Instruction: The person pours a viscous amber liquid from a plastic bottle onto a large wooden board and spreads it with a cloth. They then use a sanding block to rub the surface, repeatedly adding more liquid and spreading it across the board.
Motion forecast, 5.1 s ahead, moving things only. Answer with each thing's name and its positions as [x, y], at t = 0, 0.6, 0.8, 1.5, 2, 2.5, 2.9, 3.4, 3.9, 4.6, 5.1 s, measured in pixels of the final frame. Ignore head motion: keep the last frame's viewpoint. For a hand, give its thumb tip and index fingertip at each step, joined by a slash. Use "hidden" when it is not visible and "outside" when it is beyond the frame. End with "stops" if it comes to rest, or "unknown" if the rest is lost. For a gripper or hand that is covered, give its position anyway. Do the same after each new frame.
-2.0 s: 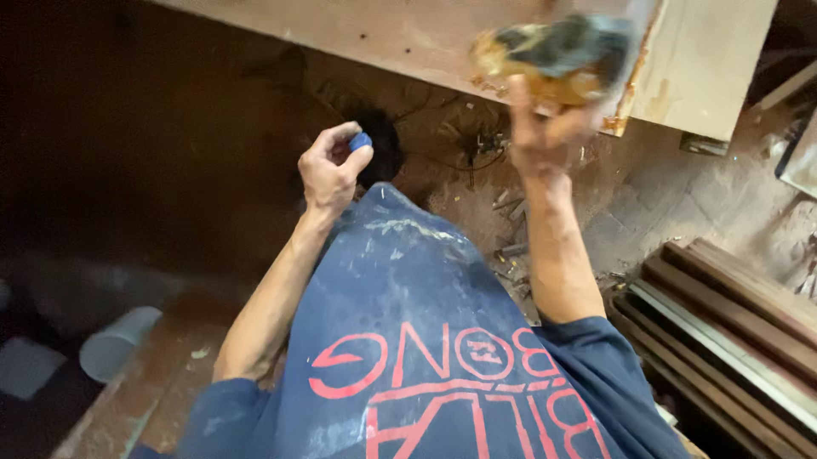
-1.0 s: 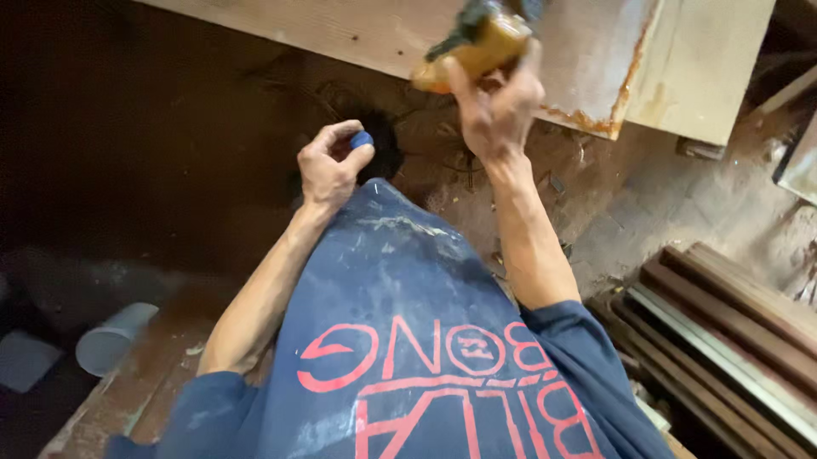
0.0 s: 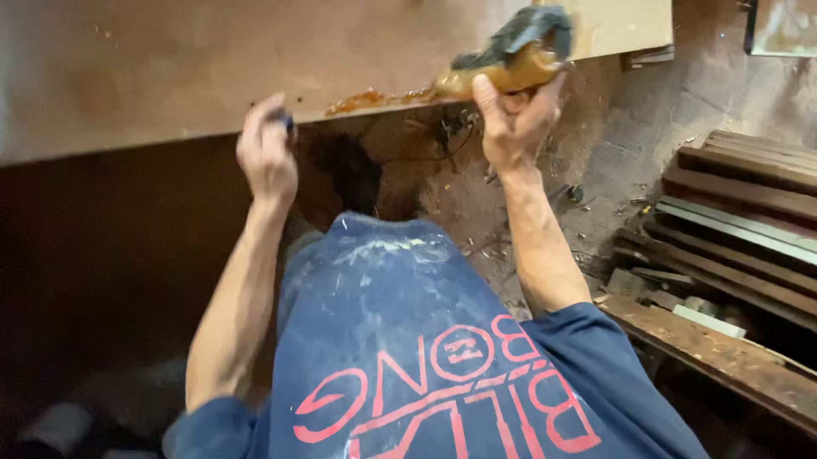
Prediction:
amber glue bottle wrapped in dark plastic: [511, 57] [545, 69] [516, 68] [468, 78] [468, 71] [435, 64] [507, 62] [454, 81] [341, 94] [327, 100] [266, 115]
plastic bottle with red label: hidden outside outside outside [297, 53] [284, 62] [304, 64] [255, 71] [170, 70] [142, 70] [92, 57]
blue bottle cap: [285, 122] outside outside [294, 13] [263, 78] [247, 90] [270, 90] [219, 101] [125, 91] [94, 88] [50, 78]
left hand: [274, 122]/[283, 98] outside outside [357, 13]/outside [318, 70]/[285, 37] [303, 84]/[269, 51] [325, 83]/[287, 41] [277, 93]/[245, 54] [197, 88]/[157, 41] [169, 96]/[128, 41] [118, 81]/[79, 24]
right hand: [482, 75]/[527, 44] [517, 81]/[552, 63] [486, 84]/[531, 60] [438, 100]/[487, 58] [446, 101]/[489, 60] [413, 101]/[459, 52] [482, 85]/[526, 57] [428, 101]/[470, 73] [313, 117]/[366, 95] [289, 115]/[352, 97] [229, 131]/[298, 113]

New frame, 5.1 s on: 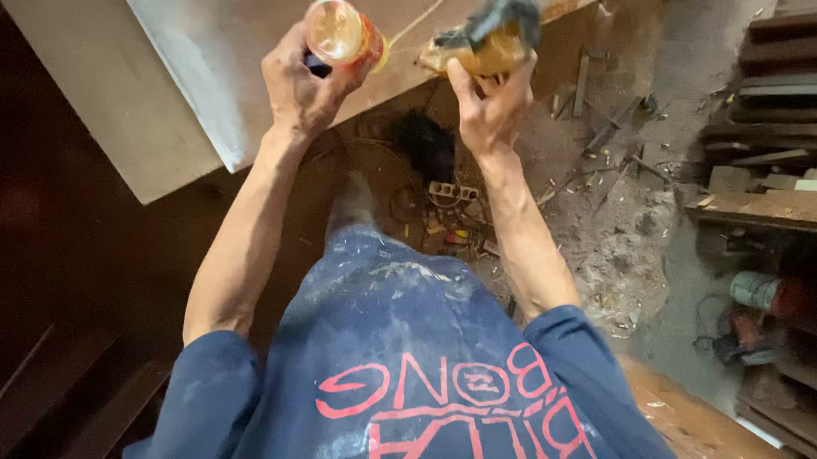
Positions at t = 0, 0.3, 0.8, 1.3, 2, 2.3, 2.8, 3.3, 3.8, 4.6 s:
amber glue bottle wrapped in dark plastic: [485, 42] [484, 42] [438, 44] [435, 43] [447, 49] [429, 56] [440, 52] [402, 78] [396, 80] [351, 93]
plastic bottle with red label: [345, 38] [338, 33] [316, 33] [298, 45] [295, 58] [286, 52] [274, 56] [257, 72] [257, 73] [230, 66]
blue bottle cap: [317, 65] [308, 59] [279, 51] [264, 65] [262, 77] [251, 70] [240, 76] [225, 96] [230, 101] [196, 84]
left hand: [367, 51]/[332, 14] [359, 55]/[329, 13] [335, 58]/[307, 12] [316, 67]/[285, 21] [317, 81]/[284, 28] [310, 70]/[280, 28] [297, 74]/[267, 31] [282, 92]/[246, 53] [283, 88]/[253, 61] [250, 93]/[227, 44]
right hand: [459, 65]/[507, 35] [449, 63]/[494, 40] [413, 59]/[458, 43] [413, 55]/[446, 40] [424, 54]/[478, 31] [399, 74]/[454, 58] [400, 56]/[433, 45] [362, 84]/[393, 65] [364, 94]/[386, 75] [319, 92]/[343, 80]

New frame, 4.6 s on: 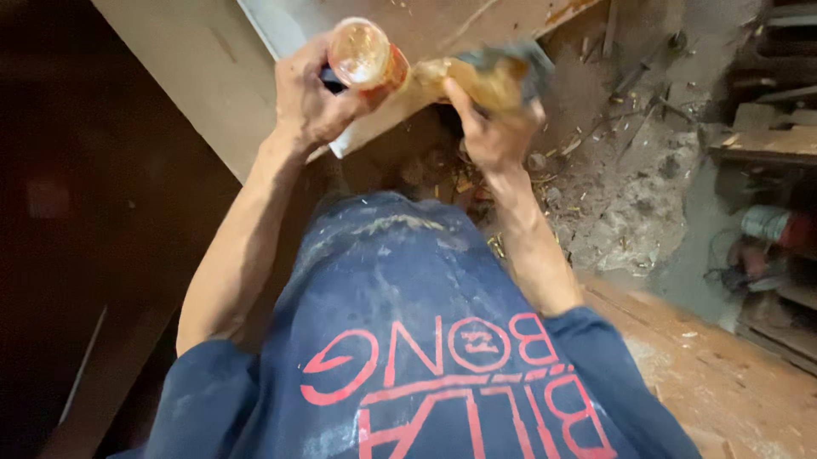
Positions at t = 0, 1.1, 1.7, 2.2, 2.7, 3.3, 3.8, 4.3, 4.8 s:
amber glue bottle wrapped in dark plastic: [489, 78] [424, 123] [508, 46] outside outside outside outside outside outside
plastic bottle with red label: [366, 57] [325, 68] [340, 77] [345, 82] [310, 15] [305, 29] [314, 18] [320, 20] outside
blue bottle cap: [332, 80] [276, 91] [306, 109] [317, 118] [292, 57] [298, 75] [305, 73] [309, 70] [326, 39]
left hand: [387, 85]/[361, 33] [350, 90]/[322, 59] [368, 105]/[341, 59] [371, 102]/[335, 56] [341, 37]/[294, 3] [328, 51]/[294, 24] [336, 44]/[295, 8] [339, 52]/[292, 1] [358, 21]/outside
right hand: [456, 79]/[477, 64] [425, 128]/[449, 104] [480, 52]/[510, 30] outside outside outside outside outside outside

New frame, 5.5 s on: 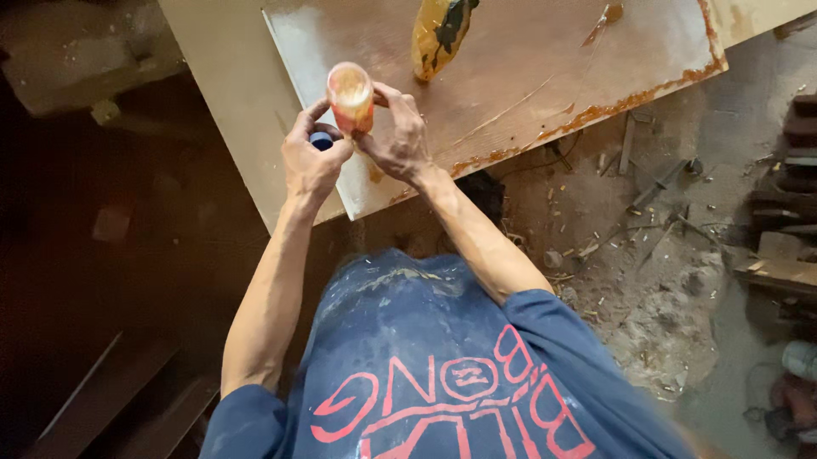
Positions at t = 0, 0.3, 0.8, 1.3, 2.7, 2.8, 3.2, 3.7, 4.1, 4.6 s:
plastic bottle with red label: [351, 99] [363, 99] [399, 79] [396, 86] [392, 87] [392, 87] [392, 87] [392, 87] [392, 87] hidden
blue bottle cap: [320, 140] [306, 143] [313, 157] [336, 145] [254, 178] [246, 159] [254, 161] [254, 161] [254, 161] hidden
left hand: [343, 141]/[325, 100] [332, 144]/[312, 106] [330, 154]/[321, 126] [333, 141]/[333, 125] [282, 169]/[261, 154] [284, 169]/[268, 153] [442, 228]/[444, 214] [586, 173]/[598, 156] [653, 116]/[651, 94] [661, 62]/[643, 53]
right hand: [351, 132]/[378, 79] [357, 125]/[379, 89] [391, 108]/[414, 77] [397, 116]/[413, 70] [434, 179]/[453, 155] [444, 184]/[463, 161] [525, 219]/[545, 199] [644, 165]/[658, 149] [745, 52]/[757, 42] outside

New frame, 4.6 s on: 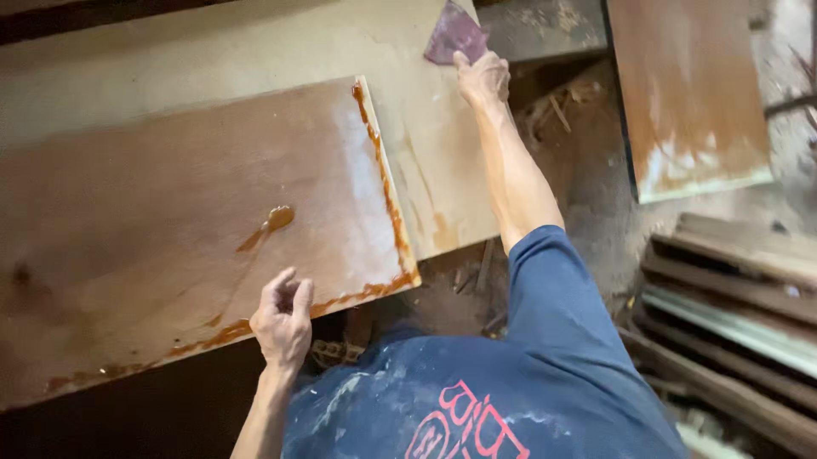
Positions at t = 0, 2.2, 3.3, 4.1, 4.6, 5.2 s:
pink plastic scraper: [454, 36] hidden [350, 85] [376, 80] [374, 84] [372, 139]
left hand: [307, 284]/[292, 270] [349, 236]/[347, 218] [342, 240]/[346, 218] stops
right hand: [458, 60]/[482, 62] [368, 90]/[363, 91] [374, 88]/[360, 88] [385, 91]/[377, 81] [399, 86]/[383, 77] [384, 157]/[379, 142]

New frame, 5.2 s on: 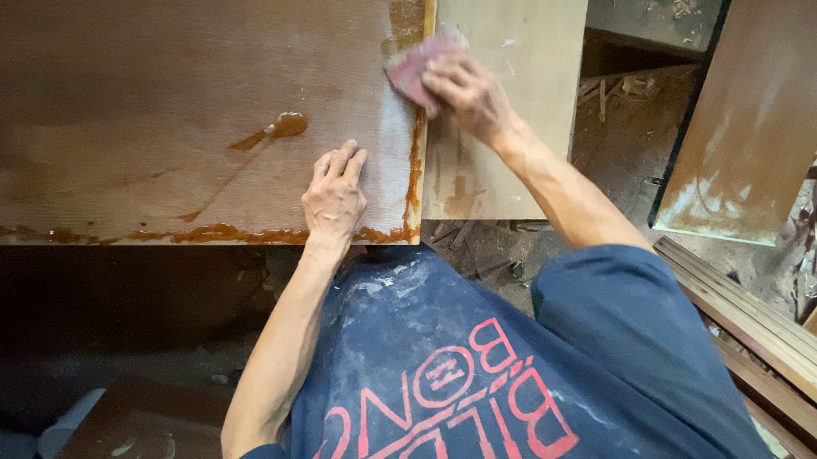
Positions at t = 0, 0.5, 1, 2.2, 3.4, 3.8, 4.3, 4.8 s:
pink plastic scraper: [421, 70] [403, 64] [427, 117] [421, 179] [424, 200] [417, 137] [443, 128] [403, 135]
left hand: [350, 177]/[363, 156] [344, 179]/[358, 154] [339, 183]/[357, 160] [337, 184]/[355, 159] [313, 181]/[325, 163] [302, 201]/[306, 190] [298, 220]/[295, 208] [306, 214]/[303, 203]
right hand: [427, 97]/[427, 77] [434, 73]/[402, 60] [444, 127]/[436, 116] [431, 188]/[434, 176] [430, 209]/[431, 194] [420, 160]/[425, 141] [443, 155]/[445, 129] [428, 150]/[420, 140]

